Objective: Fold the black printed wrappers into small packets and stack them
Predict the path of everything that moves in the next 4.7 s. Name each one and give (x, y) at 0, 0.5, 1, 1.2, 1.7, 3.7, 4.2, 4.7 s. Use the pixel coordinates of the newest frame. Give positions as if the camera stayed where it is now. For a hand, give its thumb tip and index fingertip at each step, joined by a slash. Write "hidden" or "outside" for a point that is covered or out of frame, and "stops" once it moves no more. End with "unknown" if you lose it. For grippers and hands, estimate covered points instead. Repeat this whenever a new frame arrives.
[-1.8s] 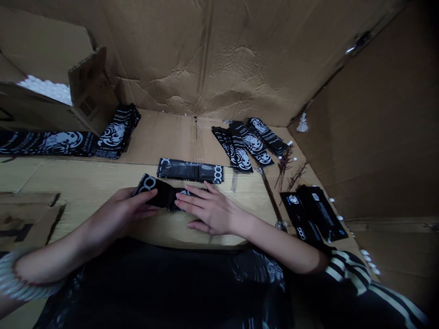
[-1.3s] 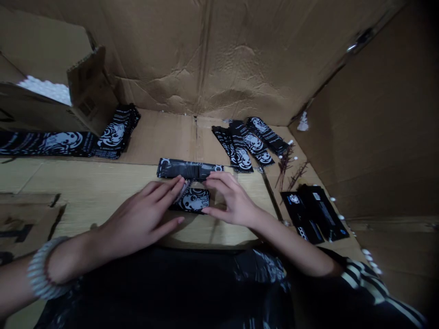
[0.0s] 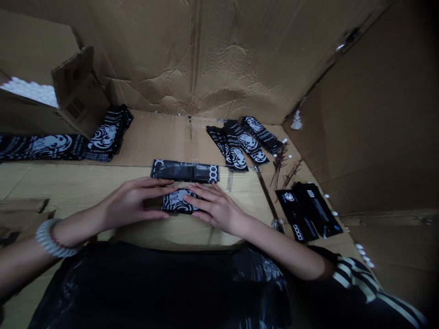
black printed wrapper: (179, 201) (182, 199) (184, 199) (185, 200) (189, 199) (187, 196) (178, 196) (176, 199)
left hand: (167, 213)/(178, 188) (165, 221)/(186, 199) (160, 232)/(184, 203) (173, 215)/(185, 205) (183, 209)/(188, 193) (163, 203)/(160, 161) (160, 205)/(173, 176) (158, 167)/(148, 165)
right hand: (192, 211)/(181, 198) (191, 211)/(181, 199) (191, 224)/(182, 196) (191, 215)/(183, 195) (192, 216)/(191, 180) (193, 212)/(192, 166) (204, 181)/(199, 160) (197, 179)/(193, 160)

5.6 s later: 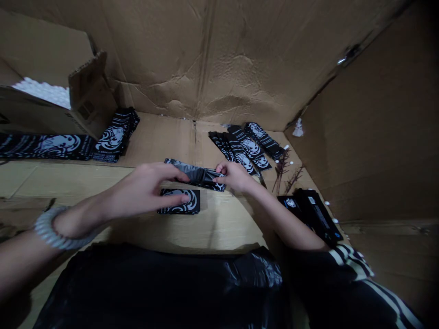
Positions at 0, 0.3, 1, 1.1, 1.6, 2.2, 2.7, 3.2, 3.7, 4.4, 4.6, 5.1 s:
black printed wrapper: (181, 202) (184, 202) (184, 202) (184, 202) (183, 198) (177, 197) (176, 196) (172, 198) (176, 199) (168, 194) (176, 196) (183, 200)
black printed wrapper: (196, 175) (195, 174) (196, 175) (196, 176) (209, 179) (243, 183) (226, 190) (217, 203) (208, 217) (199, 196) (204, 196) (209, 198)
left hand: (189, 196)/(188, 183) (182, 214)/(195, 187) (185, 211)/(195, 186) (186, 210)/(195, 183) (190, 208)/(196, 180) (180, 209)/(187, 173) (176, 208)/(180, 170) (169, 205)/(173, 167) (164, 200)/(166, 161) (167, 201)/(169, 162) (180, 207)/(183, 169) (183, 212)/(184, 194)
right hand: (215, 181)/(216, 175) (218, 178)/(218, 170) (219, 186)/(225, 176) (219, 186)/(223, 175) (234, 182)/(244, 180) (276, 183)/(278, 178) (254, 186)/(265, 186) unknown

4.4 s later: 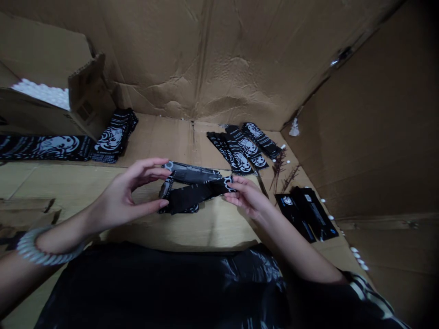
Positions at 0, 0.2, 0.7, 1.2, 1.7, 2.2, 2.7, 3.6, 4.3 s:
black printed wrapper: (167, 193) (175, 195) (182, 199) (181, 199) (177, 202) (172, 201) hidden hidden hidden
black printed wrapper: (198, 195) (203, 195) (208, 197) (209, 198) (195, 193) (193, 193) (184, 198) (175, 201) (181, 201)
left hand: (167, 200)/(168, 162) (179, 206)/(182, 168) (182, 211)/(184, 193) (180, 213)/(180, 196) (183, 218)/(180, 199) (172, 214)/(179, 204) (170, 211)/(164, 204) (169, 191)/(168, 176) (176, 213)/(179, 203)
right hand: (222, 184)/(231, 181) (219, 193)/(229, 187) (219, 197)/(225, 185) (219, 199)/(226, 185) (199, 213)/(198, 188) (198, 208)/(192, 175) (195, 211)/(183, 181) (180, 211)/(174, 185) (189, 223)/(184, 195)

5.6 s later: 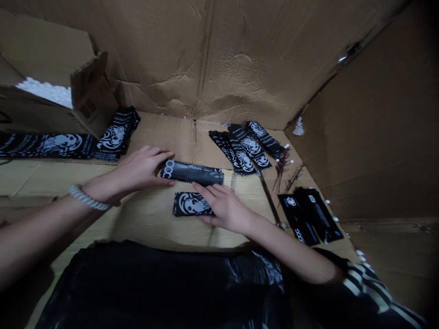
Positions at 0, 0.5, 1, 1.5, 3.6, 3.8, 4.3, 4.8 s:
black printed wrapper: (192, 204) (213, 207) (212, 207) (211, 207) (232, 188) (230, 204) (216, 205) (216, 206)
black printed wrapper: (193, 173) (191, 173) (178, 174) (164, 175) hidden (193, 197) (190, 205) (189, 203)
right hand: (199, 215)/(192, 184) (208, 224)/(209, 188) (207, 222)/(205, 189) (205, 212)/(207, 184) (228, 198)/(229, 169) (236, 195)/(235, 167) (216, 221)/(213, 184) (212, 220)/(209, 189)

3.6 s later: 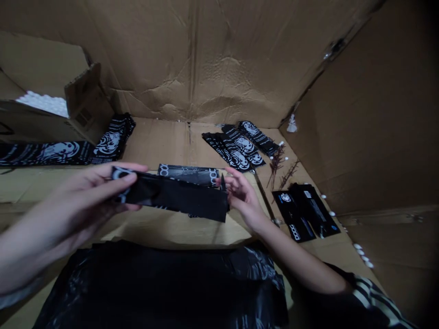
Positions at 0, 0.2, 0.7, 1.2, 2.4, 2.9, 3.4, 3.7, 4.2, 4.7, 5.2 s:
black printed wrapper: (224, 186) (223, 202) (211, 204) (210, 205) (200, 205) hidden hidden hidden hidden hidden hidden
black printed wrapper: hidden (183, 196) (180, 204) (179, 202) (183, 198) (210, 202) (208, 204) (207, 206) (201, 205) (177, 204) (181, 203)
right hand: (220, 196)/(221, 168) (227, 193)/(227, 166) (211, 220)/(207, 184) (206, 219)/(202, 189) (206, 224)/(192, 209) (217, 224)/(212, 215) (226, 220)/(214, 207) (225, 221)/(211, 209) (216, 216)/(204, 208) (208, 186)/(204, 175) (216, 190)/(213, 173)

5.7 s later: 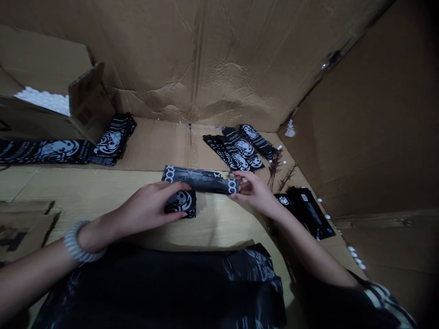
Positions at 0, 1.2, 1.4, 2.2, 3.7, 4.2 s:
black printed wrapper: (180, 203) (175, 198) (176, 198) (175, 199) (161, 207) hidden
black printed wrapper: (204, 184) (252, 198) (254, 206) (250, 201) (181, 204) (175, 204)
left hand: (185, 210)/(189, 190) (181, 206)/(183, 180) (181, 206)/(184, 180) (181, 207)/(183, 180) (167, 216)/(173, 202) (168, 220)/(173, 191)
right hand: (231, 195)/(229, 175) (276, 194)/(276, 193) (273, 199)/(276, 199) (279, 203)/(280, 199) (190, 221)/(182, 205) (181, 209)/(177, 193)

